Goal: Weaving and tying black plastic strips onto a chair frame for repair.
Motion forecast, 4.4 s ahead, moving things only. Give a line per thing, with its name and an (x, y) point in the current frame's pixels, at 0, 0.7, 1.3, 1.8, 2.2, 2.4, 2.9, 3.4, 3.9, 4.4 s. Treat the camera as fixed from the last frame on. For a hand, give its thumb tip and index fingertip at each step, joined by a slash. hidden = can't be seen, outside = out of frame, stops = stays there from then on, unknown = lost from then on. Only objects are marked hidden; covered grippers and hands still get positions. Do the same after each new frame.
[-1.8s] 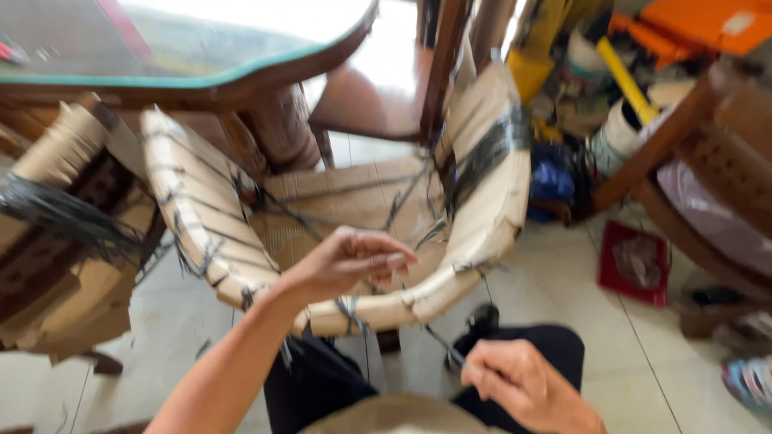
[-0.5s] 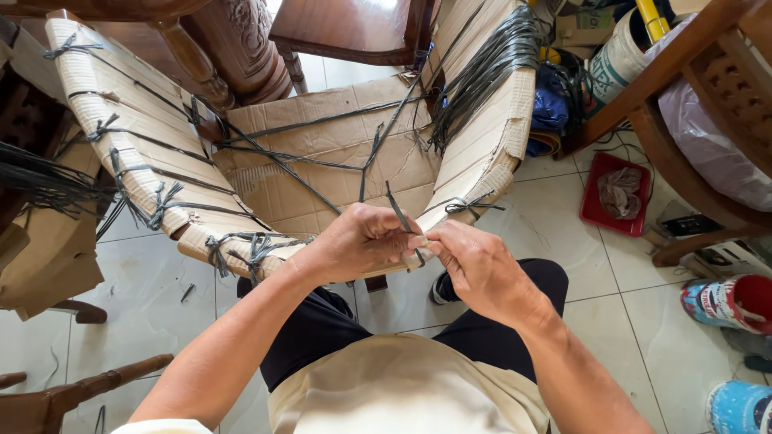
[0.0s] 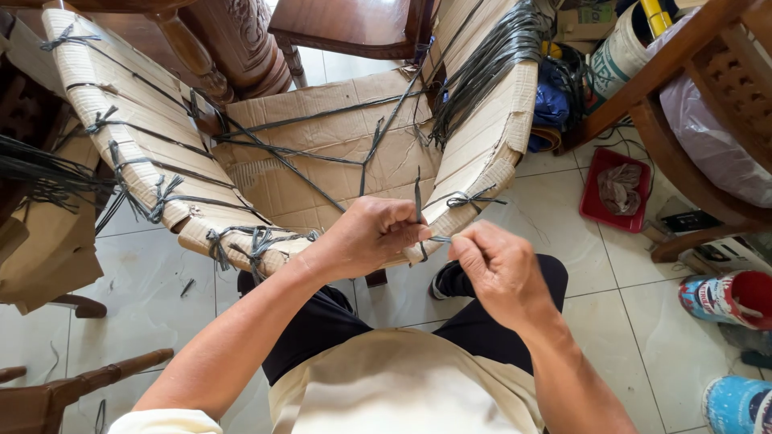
black plastic strip: (425, 235) (417, 227) (420, 231) (420, 231) (416, 232) (412, 231) (406, 228) (406, 249) (409, 256) (398, 239)
left hand: (426, 233)/(421, 236) (423, 223)/(406, 238) (427, 231)/(404, 244) (430, 230)/(414, 246) (424, 213)/(410, 232) (422, 207)/(406, 225) (418, 204)/(409, 214) (413, 267)/(398, 245) (401, 258)/(390, 259) (358, 205)/(361, 201)
right hand: (459, 239)/(455, 251) (433, 238)/(436, 236) (439, 239)/(448, 251) (435, 248)/(438, 242) (426, 245)/(429, 231) (418, 246)/(423, 240) (415, 249)/(408, 229) (415, 253)/(405, 253) (418, 257)/(422, 264) (426, 268)/(437, 289)

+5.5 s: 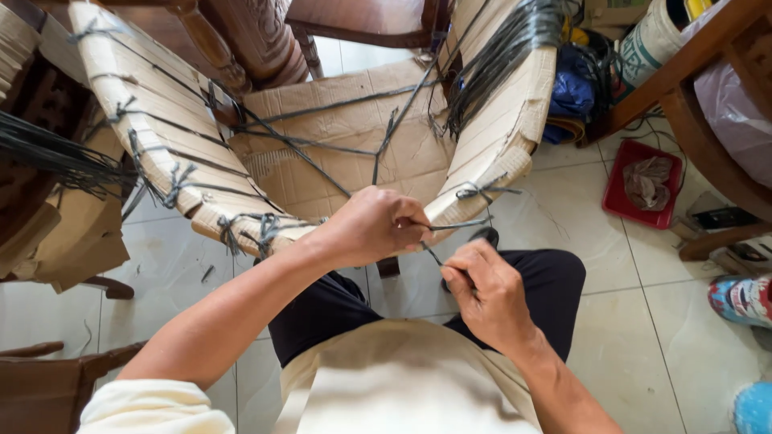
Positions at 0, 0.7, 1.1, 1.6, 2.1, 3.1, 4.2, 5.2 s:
black plastic strip: (427, 241) (424, 224) (423, 240) (422, 245) (435, 260) (424, 226) (419, 220) (419, 220)
black plastic strip: hidden hidden hidden hidden hidden hidden (448, 74) (483, 89)
left hand: (421, 235)/(420, 241) (425, 228)/(426, 243) (428, 236)/(420, 240) (417, 238)/(418, 226) (433, 228)/(446, 216) (413, 242)/(431, 236) (437, 96)/(430, 107) (480, 111)/(484, 94)
right hand: (442, 263)/(446, 271) (448, 255)/(443, 258) (421, 271)/(424, 270) (424, 277)/(429, 274) (457, 233)/(448, 223) (427, 213)/(427, 217) (553, 82)/(558, 67) (509, 93)/(506, 82)

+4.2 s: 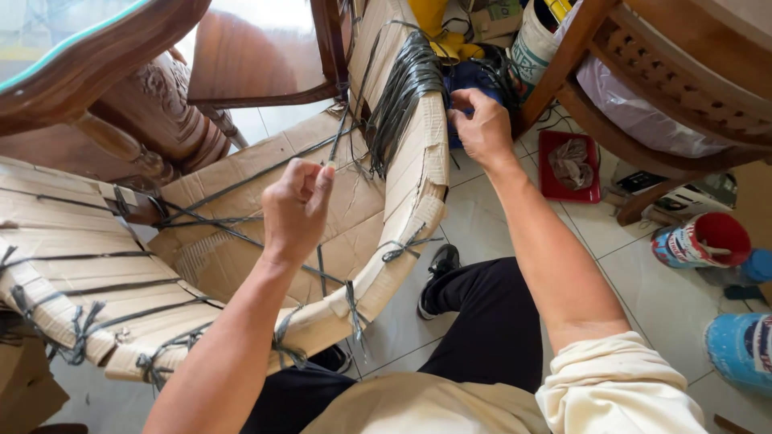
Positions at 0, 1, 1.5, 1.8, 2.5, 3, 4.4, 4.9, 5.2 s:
black plastic strip: (337, 142) (366, 158) (409, 181) (424, 200) (408, 164) (401, 182) (404, 159) (355, 184) (364, 184)
left hand: (332, 166)/(329, 176) (371, 180)/(371, 161) (329, 187)/(330, 183) (339, 189)/(343, 189) (358, 184)/(356, 183) (361, 191)/(359, 195) (409, 121)/(412, 132) (361, 146)/(363, 155) (377, 151)/(379, 159)
right hand: (451, 112)/(451, 98) (392, 157)/(386, 147) (484, 172)/(488, 187) (511, 206)/(501, 223) (455, 185)/(449, 193) (381, 209)/(383, 188) (466, 189)/(460, 192) (390, 237)/(394, 214) (402, 248)/(398, 232)

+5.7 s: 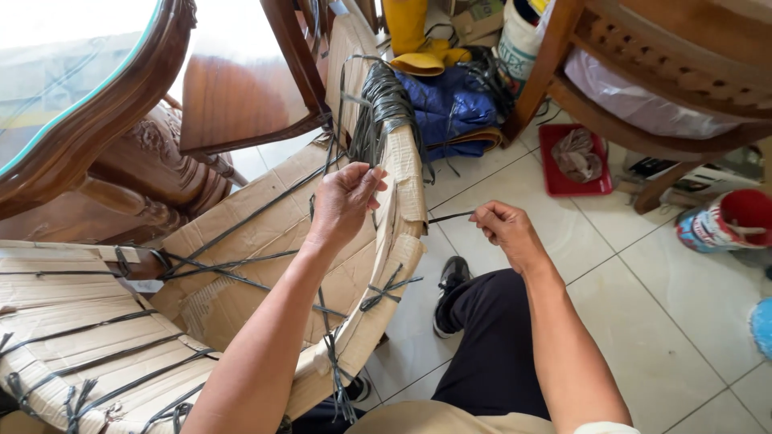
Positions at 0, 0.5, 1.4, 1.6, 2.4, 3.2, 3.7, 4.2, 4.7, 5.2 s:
black plastic strip: (428, 221) (403, 194) (386, 180) (384, 179) (383, 183) (379, 190) (396, 181) (404, 189) (390, 187) (407, 186)
left hand: (379, 170)/(385, 176) (404, 188)/(410, 181) (398, 175)/(398, 196) (394, 171)/(393, 193) (388, 169)/(393, 183) (381, 164)/(376, 150) (392, 188)/(392, 187) (396, 173)/(398, 177) (382, 153)/(385, 164) (407, 195)/(410, 179)
right hand: (475, 212)/(472, 219) (418, 198)/(422, 201) (400, 186)/(393, 179) (401, 181)/(400, 178) (400, 177)/(403, 184) (399, 185)/(392, 190) (413, 179)/(418, 185) (425, 179)/(423, 201) (419, 183)/(420, 200) (417, 181)/(416, 187)

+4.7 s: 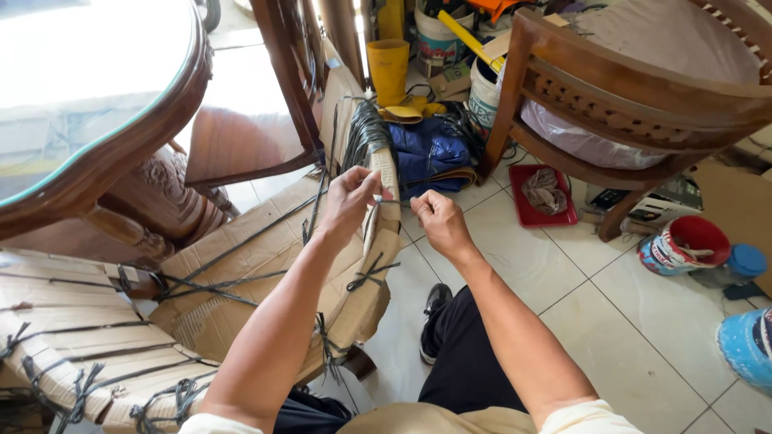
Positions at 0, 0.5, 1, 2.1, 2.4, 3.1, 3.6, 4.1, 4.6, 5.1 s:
black plastic strip: (390, 201) (404, 199) (402, 199) (404, 211) (410, 206) (402, 205) (384, 219) stops
thin black plastic strand: hidden hidden hidden hidden hidden hidden hidden (354, 103) (258, 264) (237, 290)
left hand: (382, 175)/(385, 185) (404, 212)/(406, 199) (406, 204)/(408, 199) (393, 204)/(398, 194) (400, 202)/(406, 200) (387, 207)/(391, 195) (346, 321)/(310, 269) (315, 332)/(284, 302) (271, 309)/(189, 282) (216, 305)/(231, 314)
right hand: (414, 201)/(415, 217) (412, 197)/(412, 203) (414, 195)/(410, 199) (406, 217)/(406, 227) (413, 199)/(402, 195) (413, 212)/(406, 207) (427, 171)/(427, 158) (402, 128)/(399, 137) (279, 237)/(264, 240) (268, 268)/(259, 269)

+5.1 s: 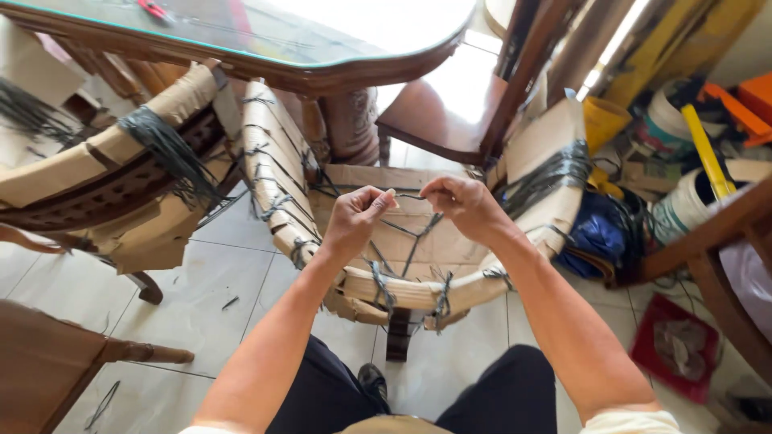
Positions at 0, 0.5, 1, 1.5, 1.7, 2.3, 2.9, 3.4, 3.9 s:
right hand: (433, 197)/(426, 193) (436, 168)/(444, 194) (439, 168)/(445, 190) (412, 204)/(407, 200) (412, 204)/(414, 198) (419, 194)/(424, 206) (425, 185)/(426, 190) (436, 170)/(442, 199) (427, 184)/(430, 189)

